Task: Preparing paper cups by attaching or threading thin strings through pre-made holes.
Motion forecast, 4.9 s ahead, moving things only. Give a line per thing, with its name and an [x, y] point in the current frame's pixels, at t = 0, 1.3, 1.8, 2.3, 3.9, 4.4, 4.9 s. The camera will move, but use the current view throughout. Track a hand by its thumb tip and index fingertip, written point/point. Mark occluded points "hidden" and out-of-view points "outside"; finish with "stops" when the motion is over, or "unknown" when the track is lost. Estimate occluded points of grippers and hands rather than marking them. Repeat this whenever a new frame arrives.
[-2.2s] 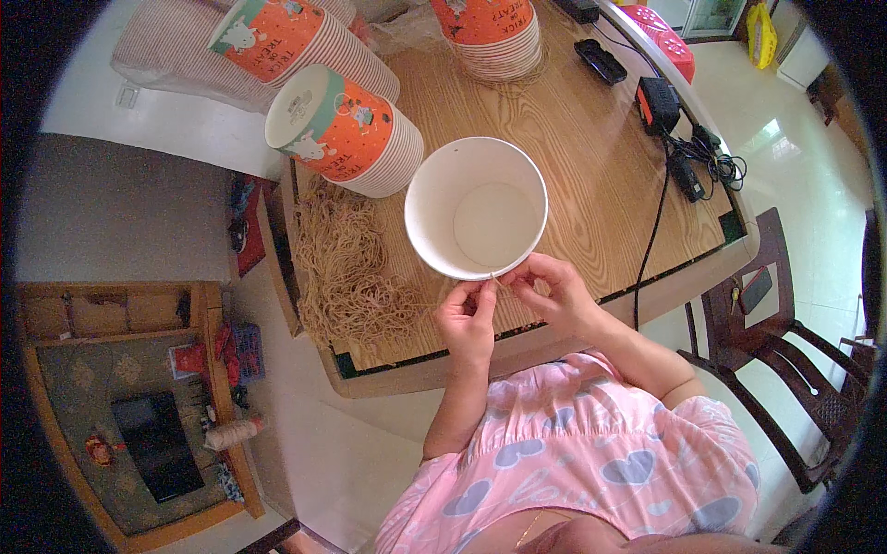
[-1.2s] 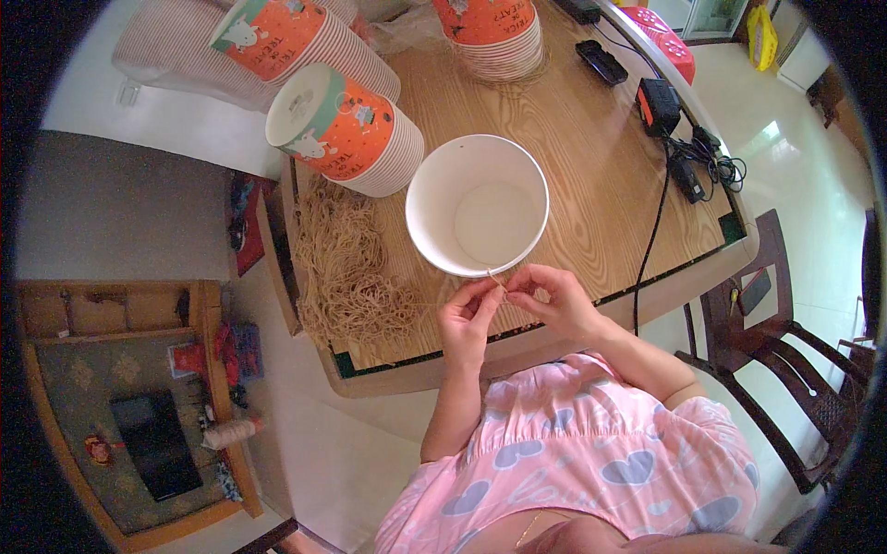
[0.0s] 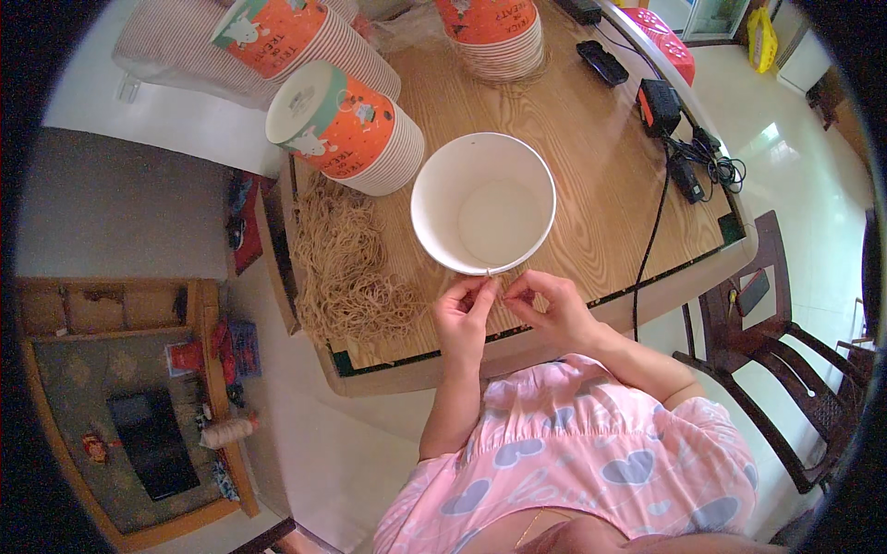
paper bucket cup with white interior: [482, 204] [483, 196] [479, 220] [456, 251] [533, 292] stops
thin twine string: [498, 283] [496, 288] [542, 335] [521, 283] [607, 288] stops
left hand: [492, 284]/[490, 280] [489, 269]/[493, 265] [449, 295]/[451, 293] [393, 294]/[390, 293] [470, 320]/[477, 315] unknown
right hand: [514, 305]/[514, 299] [515, 319]/[513, 311] [674, 394]/[665, 389] [713, 243]/[698, 256] [521, 332]/[519, 324] [524, 355]/[519, 343] [523, 357]/[518, 344]

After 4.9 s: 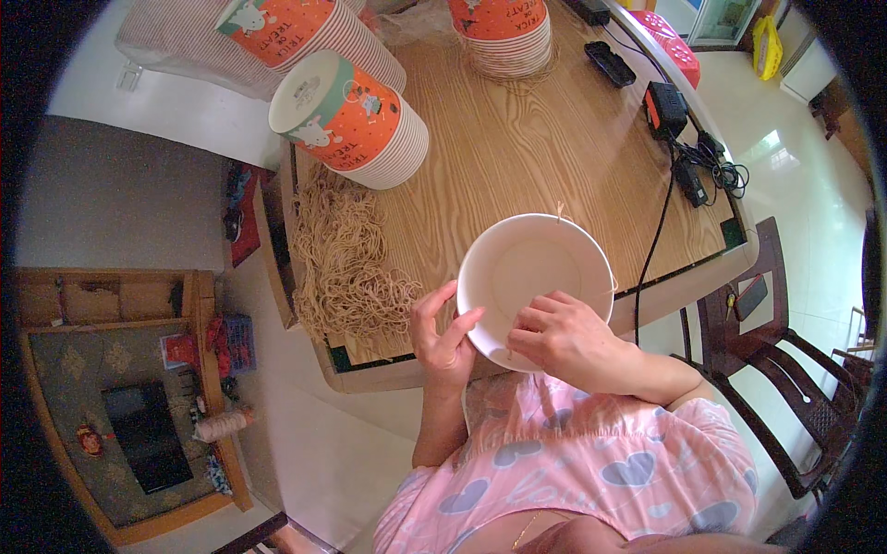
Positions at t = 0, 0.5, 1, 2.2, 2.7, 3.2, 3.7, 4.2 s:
thin twine string: [613, 284] [611, 282] [610, 299] stops
left hand: [473, 316]/[479, 311] [498, 354]/[478, 341] [495, 347]/[487, 350] [490, 350]/[485, 345] [504, 352]/[500, 340] [497, 351]/[488, 352] [490, 352]/[487, 348] [470, 347]/[461, 347]
right hand: [526, 356]/[521, 342] [520, 335]/[515, 331] [516, 351]/[515, 343] [515, 358]/[514, 348] [519, 354]/[513, 346] [516, 354]/[512, 344] [514, 359]/[511, 350] [518, 347]/[523, 337]

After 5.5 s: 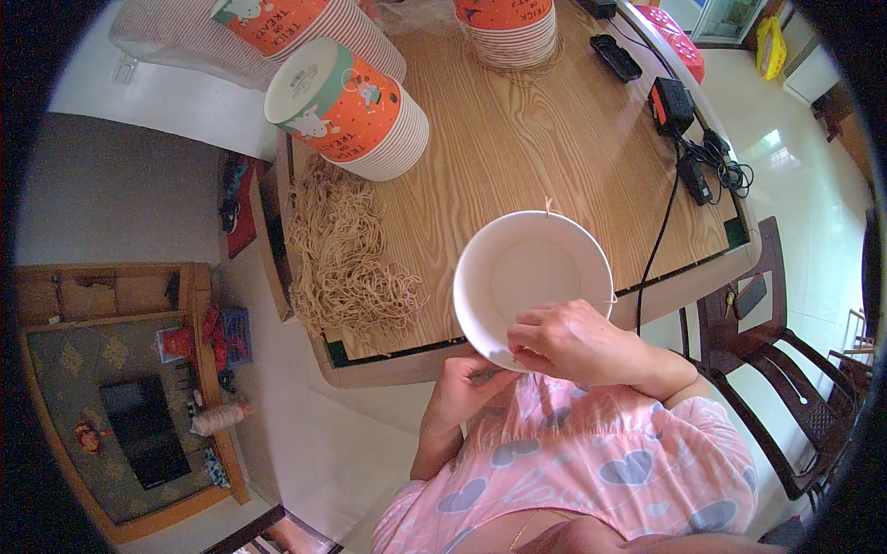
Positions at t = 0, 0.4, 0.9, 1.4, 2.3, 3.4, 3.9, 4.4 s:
paper bucket cup with white interior: [532, 289] [533, 289] [535, 285] [517, 225] [486, 199] [484, 201] [472, 204] [475, 200]
thin twine string: [613, 298] [612, 298] [612, 296] [575, 212] [561, 202] [493, 283] [479, 225] [480, 258]
left hand: [515, 374]/[513, 358] [513, 373]/[511, 358] [510, 364]/[509, 348] [546, 321]/[545, 313] [519, 250]/[505, 236] [503, 324]/[500, 315] [500, 294]/[495, 280] [478, 283]/[499, 281]
right hand: [524, 357]/[532, 347] [523, 360]/[530, 349] [525, 352]/[520, 340] [568, 243]/[566, 238] [527, 285]/[527, 283] [506, 284]/[497, 278] [515, 275]/[503, 271] [521, 277]/[516, 273]

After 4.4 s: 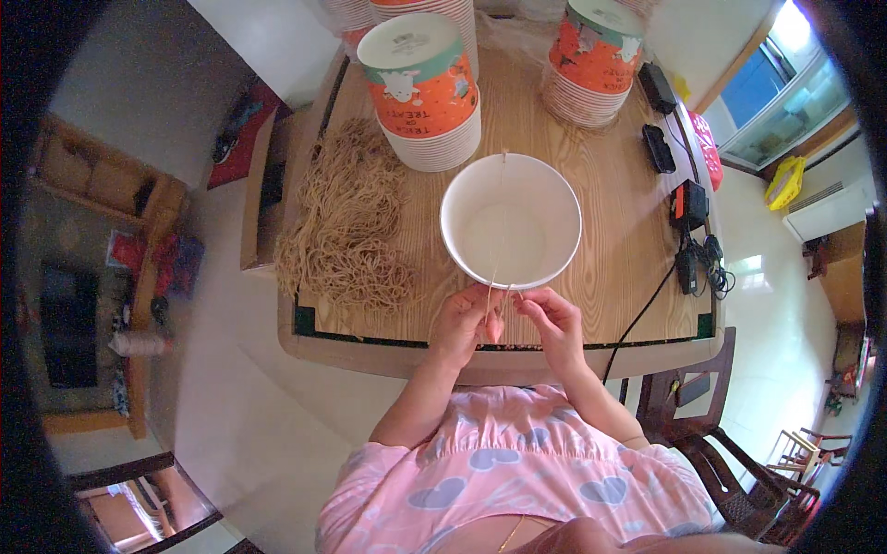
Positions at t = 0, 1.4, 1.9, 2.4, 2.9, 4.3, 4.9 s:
thin twine string: [495, 274] [506, 243] [504, 243] [505, 259] [515, 261] [517, 246] [517, 246]
left hand: [489, 295]/[505, 300] [506, 320]/[509, 310] [506, 325]/[510, 312] [508, 314]/[516, 305] [512, 317]/[515, 306] [519, 324]/[519, 313] [518, 316]/[521, 307]
right hand: [525, 303]/[520, 298] [526, 308]/[526, 303] [528, 312]/[534, 306] [534, 312]/[539, 305] [531, 317]/[534, 311] [532, 323]/[538, 316] [537, 328]/[535, 311]

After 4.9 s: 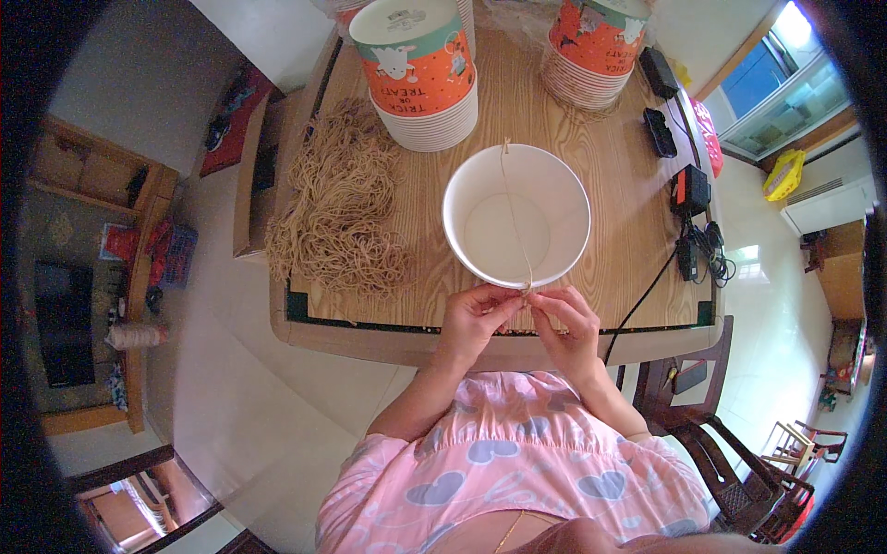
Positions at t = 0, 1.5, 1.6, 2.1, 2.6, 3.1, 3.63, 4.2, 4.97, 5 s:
thin twine string: [516, 229] [522, 244] [520, 244] [522, 240] [522, 231] [520, 228] [524, 235] [518, 232] [512, 252] [511, 253]
left hand: [517, 301]/[520, 292] [518, 298]/[521, 295] [518, 298]/[522, 296] [522, 297]/[527, 290] [516, 297]/[522, 292] [509, 299]/[512, 295] [520, 298]/[509, 295] [503, 296]/[506, 284] [479, 301]/[479, 300] [469, 297]/[468, 296]
right hand: [537, 314]/[534, 296] [541, 285]/[531, 288] [540, 285]/[529, 289] [538, 296]/[538, 293] [531, 306]/[531, 301] [520, 320]/[523, 311] [528, 308]/[529, 301] [529, 305]/[530, 296] [527, 297]/[527, 285] [527, 297]/[527, 286]

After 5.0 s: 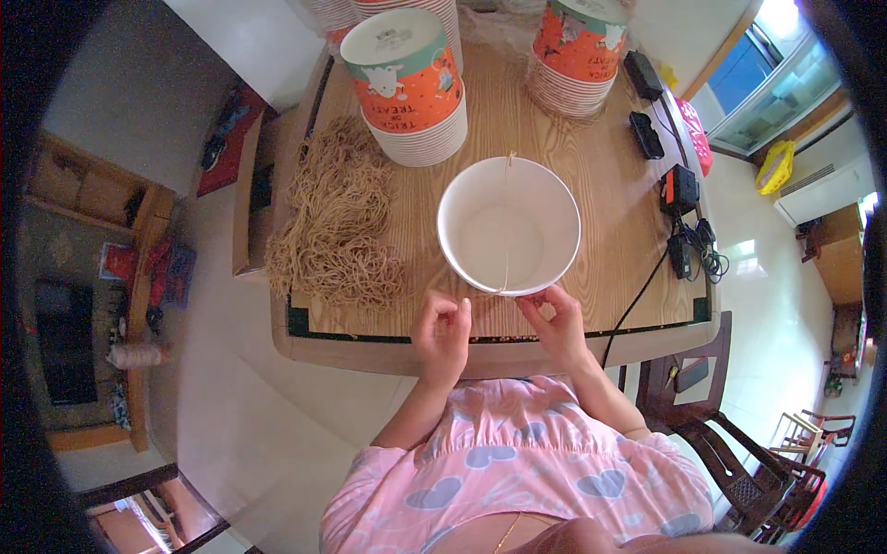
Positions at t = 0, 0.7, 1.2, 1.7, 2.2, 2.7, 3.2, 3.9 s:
paper bucket cup with white interior: [509, 226] [512, 226] [507, 229] [529, 233] [523, 228] [515, 236] [503, 237] [500, 235]
thin twine string: [506, 260] [478, 292] [490, 253] [496, 306] [512, 264] [511, 254] [501, 247] [495, 256]
left hand: [466, 305]/[465, 304] [424, 289]/[448, 300] [499, 303]/[505, 306] [507, 304]/[513, 307] [490, 310]/[496, 299] [509, 324]/[510, 308] [502, 331]/[506, 318] [509, 321]/[515, 310]
right hand: [523, 303]/[522, 292] [520, 305]/[520, 295] [522, 314]/[520, 307] [518, 317]/[512, 319] [520, 319]/[521, 311] [527, 310]/[528, 301] [525, 316]/[528, 308] [529, 316]/[530, 311]

